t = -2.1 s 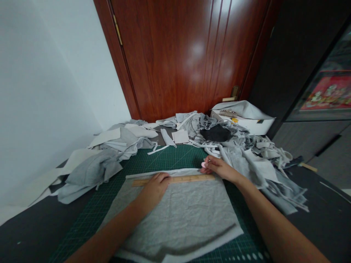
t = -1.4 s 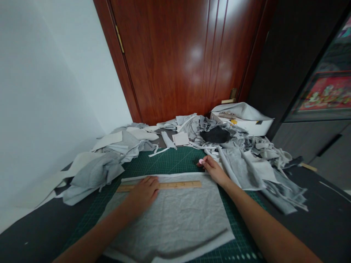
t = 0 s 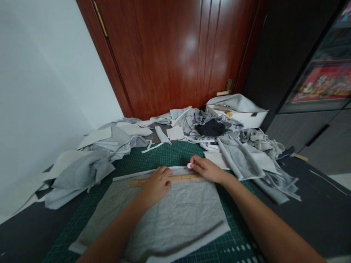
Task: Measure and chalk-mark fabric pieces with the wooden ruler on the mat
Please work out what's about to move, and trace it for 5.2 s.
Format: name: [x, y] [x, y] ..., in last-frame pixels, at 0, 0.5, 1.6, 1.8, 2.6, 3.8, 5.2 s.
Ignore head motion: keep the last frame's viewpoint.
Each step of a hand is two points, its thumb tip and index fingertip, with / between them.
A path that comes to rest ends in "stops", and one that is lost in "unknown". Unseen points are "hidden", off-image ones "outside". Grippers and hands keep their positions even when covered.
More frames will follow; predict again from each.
pink tailor's chalk: [190, 166] [195, 160] [195, 161] [195, 161] [196, 160] [170, 170] [168, 170]
left hand: [167, 181]/[173, 178] [170, 179]/[174, 179] [168, 178]/[172, 173] [169, 178]/[170, 176] [169, 178]/[172, 178] [181, 188]/[179, 179] [181, 188]/[181, 184]
right hand: [190, 165]/[192, 167] [195, 160]/[197, 163] [195, 160]/[197, 163] [195, 160]/[197, 163] [196, 159]/[198, 162] [172, 170]/[172, 171] [170, 169]/[169, 170]

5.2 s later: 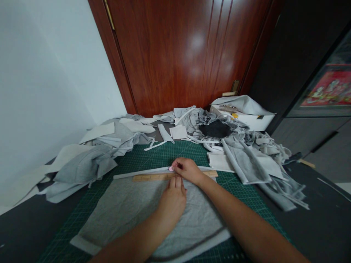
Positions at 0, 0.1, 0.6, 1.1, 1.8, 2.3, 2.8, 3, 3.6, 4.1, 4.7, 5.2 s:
wooden ruler: [175, 176] [175, 176] [175, 176] [175, 176] [173, 175] [173, 175] [174, 174] [174, 174] [175, 175] [174, 175] [173, 176] [179, 166]
pink tailor's chalk: [171, 169] [171, 169] [172, 169] [171, 170] [184, 169] [200, 169] [212, 167] [212, 167] [218, 161] [209, 150] [194, 168] [193, 161]
grey fabric piece with curled edges: [161, 210] [161, 210] [161, 210] [161, 210] [161, 210] [161, 210] [161, 210] [161, 210] [161, 210] [161, 210] [161, 211] [166, 194]
left hand: [184, 188]/[183, 184] [183, 188]/[182, 184] [183, 188]/[182, 181] [183, 188]/[181, 178] [188, 189]/[183, 177] [190, 189]/[186, 176] [189, 189]/[186, 176] [189, 189]/[186, 175] [190, 189]/[186, 176] [189, 189]/[187, 176] [165, 173]/[168, 169] [168, 161]/[170, 163]
right hand: [172, 168]/[172, 169] [172, 168]/[172, 169] [172, 169]/[172, 170] [172, 170]/[171, 171] [185, 169]/[183, 170] [200, 168]/[199, 170] [212, 167]/[211, 170] [214, 167]/[213, 171] [216, 159]/[218, 162] [208, 150]/[210, 151] [196, 175]/[192, 175] [194, 168]/[192, 166]

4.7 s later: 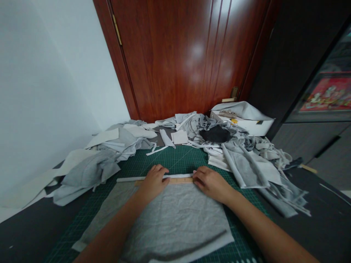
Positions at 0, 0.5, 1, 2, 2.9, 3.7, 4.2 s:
wooden ruler: [174, 180] [180, 171] [178, 174] [161, 193] [151, 192] [165, 185] [165, 190]
pink tailor's chalk: [195, 172] [194, 166] [192, 166] [183, 179] [180, 178] [187, 172] [190, 170]
grey fabric piece with curled edges: [162, 215] [168, 198] [169, 196] [164, 176] [161, 182] [164, 180] [164, 182]
left hand: [167, 177]/[169, 173] [170, 165]/[171, 168] [171, 163]/[172, 166] [165, 155]/[167, 153] [180, 236]/[188, 215] [162, 189]/[169, 183] [168, 201]/[172, 188]
right hand: [196, 179]/[193, 179] [195, 172]/[193, 170] [196, 179]/[190, 172] [188, 196]/[180, 185] [184, 189]/[178, 185] [191, 185]/[185, 180] [193, 179]/[189, 178]

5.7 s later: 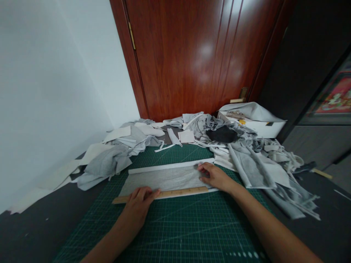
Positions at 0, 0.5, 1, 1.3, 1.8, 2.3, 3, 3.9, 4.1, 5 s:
wooden ruler: [161, 194] [160, 190] [166, 168] [169, 174] [162, 180] [157, 189] [165, 170] [164, 174] stops
pink tailor's chalk: [200, 166] [200, 165] [200, 162] [200, 162] [188, 168] [183, 177] [182, 162] [175, 158] [175, 158] [172, 163]
grey fabric piece with curled edges: [167, 180] [167, 180] [167, 180] [173, 172] [170, 178] [170, 185] [174, 166] [172, 168] stops
left hand: [145, 201]/[161, 191] [150, 193]/[159, 190] [156, 173]/[164, 171] [163, 178]/[168, 176] [163, 193]/[172, 191] [164, 205]/[172, 198] [168, 161]/[170, 160] [165, 185]/[177, 180] [163, 187]/[175, 182] [155, 183]/[160, 177]
right hand: [202, 179]/[197, 171] [202, 180]/[197, 171] [206, 174]/[199, 165] [206, 177]/[199, 165] [192, 179]/[186, 176] [189, 190]/[180, 185] [187, 174]/[180, 171] [177, 169]/[173, 160] [176, 173]/[173, 161] [176, 175]/[173, 168]

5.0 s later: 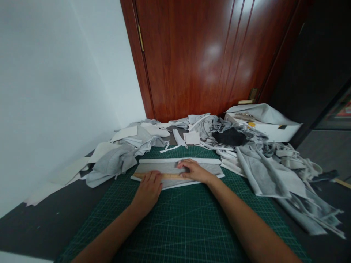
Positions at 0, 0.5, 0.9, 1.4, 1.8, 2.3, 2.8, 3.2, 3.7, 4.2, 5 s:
wooden ruler: [169, 176] [170, 179] [169, 181] [169, 184] [168, 185] [168, 187] stops
pink tailor's chalk: [177, 164] [180, 167] [180, 167] [180, 166] [180, 167] [180, 168] [181, 168] [183, 167] [159, 170] [133, 179] [134, 181]
left hand: [160, 184]/[164, 178] [159, 191]/[176, 179] [159, 192]/[175, 182] [158, 195]/[175, 185] [156, 198]/[174, 187] [157, 200]/[173, 189] [158, 202]/[173, 190] [158, 201]/[174, 190] [158, 203]/[171, 189] [157, 203]/[164, 194] [159, 203]/[164, 195]
right hand: [180, 177]/[177, 169] [181, 177]/[176, 169] [181, 179]/[176, 169] [180, 178]/[177, 170] [179, 175]/[177, 170] [179, 173]/[177, 170] [180, 170]/[177, 170] [181, 168]/[180, 169] [158, 171]/[159, 171] [132, 180]/[134, 179] [133, 182]/[134, 181]

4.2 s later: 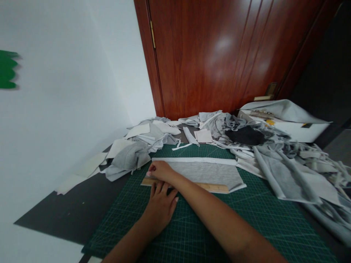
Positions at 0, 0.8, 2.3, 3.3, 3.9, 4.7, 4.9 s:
pink tailor's chalk: [149, 174] [149, 175] [203, 179] [209, 178] [240, 175] hidden hidden
left hand: [173, 198]/[179, 190] [175, 199]/[179, 191] [175, 195]/[180, 184] [203, 200]/[206, 184] [204, 199]/[206, 185] [202, 184]/[208, 183] [201, 184]/[208, 182]
right hand: [148, 175]/[149, 173] [149, 176]/[149, 175] [203, 181]/[203, 181] [210, 180]/[209, 180] [239, 176]/[238, 176] [228, 189]/[225, 182] [226, 190]/[222, 183]

